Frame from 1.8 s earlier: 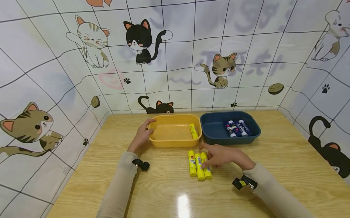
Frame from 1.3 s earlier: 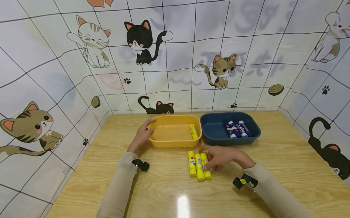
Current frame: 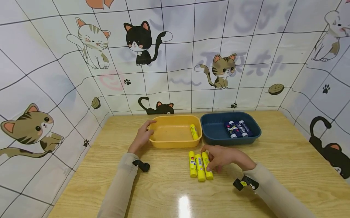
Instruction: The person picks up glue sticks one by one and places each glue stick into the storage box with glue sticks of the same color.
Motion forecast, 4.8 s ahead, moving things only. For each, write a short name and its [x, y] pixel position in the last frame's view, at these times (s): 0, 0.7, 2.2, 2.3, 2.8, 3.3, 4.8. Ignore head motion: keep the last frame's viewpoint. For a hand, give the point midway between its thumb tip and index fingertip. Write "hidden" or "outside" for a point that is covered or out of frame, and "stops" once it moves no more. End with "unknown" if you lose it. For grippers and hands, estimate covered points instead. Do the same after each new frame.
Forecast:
yellow glue stick: [208, 166] [206, 162] [205, 159] [205, 157] [204, 155] [200, 148] [185, 129]
right hand: [206, 162] [205, 158] [203, 156] [203, 155] [201, 152] [198, 145] [182, 126]

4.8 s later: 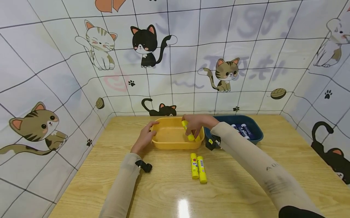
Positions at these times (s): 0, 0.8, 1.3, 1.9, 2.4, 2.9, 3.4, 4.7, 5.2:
right hand: [185, 127] [185, 127] [185, 129] [187, 129] [186, 130] [189, 134] [188, 130] [199, 155] [199, 157]

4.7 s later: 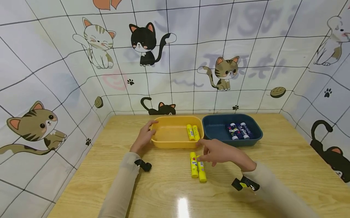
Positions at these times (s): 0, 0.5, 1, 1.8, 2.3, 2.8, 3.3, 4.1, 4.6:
yellow glue stick: [201, 168] [201, 168] [202, 168] [201, 168] [203, 169] [204, 169] [204, 167] [203, 164] [201, 161]
right hand: [198, 154] [199, 156] [198, 160] [198, 163] [202, 165] [202, 165] [202, 164] [202, 162] [199, 158]

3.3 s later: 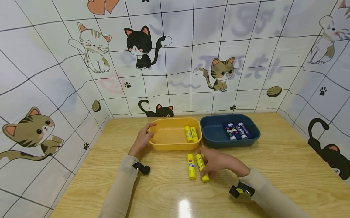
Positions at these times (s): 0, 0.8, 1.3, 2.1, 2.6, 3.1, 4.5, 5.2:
yellow glue stick: [202, 168] [201, 165] [200, 162] [190, 142] [184, 133] [182, 131] [180, 132] [182, 134]
right hand: [200, 165] [200, 164] [197, 159] [186, 140] [181, 130] [178, 128] [177, 129] [180, 131]

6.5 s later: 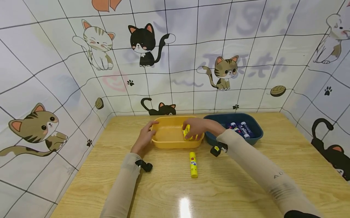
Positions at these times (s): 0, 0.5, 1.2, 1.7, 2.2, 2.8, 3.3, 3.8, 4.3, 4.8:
yellow glue stick: [193, 165] [193, 165] [193, 165] [196, 165] [200, 165] [203, 164] [201, 159] [200, 157] [199, 154] [196, 147]
right hand: [186, 134] [199, 149] [196, 158] [197, 159] [199, 158] [201, 160] [199, 156] [199, 153] [198, 150] [194, 143]

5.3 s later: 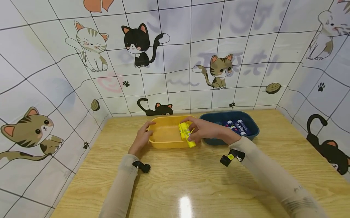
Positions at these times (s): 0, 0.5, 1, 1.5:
yellow glue stick: [188, 135] [181, 128] [179, 126] [179, 126]
right hand: [186, 131] [179, 123] [177, 122] [177, 121]

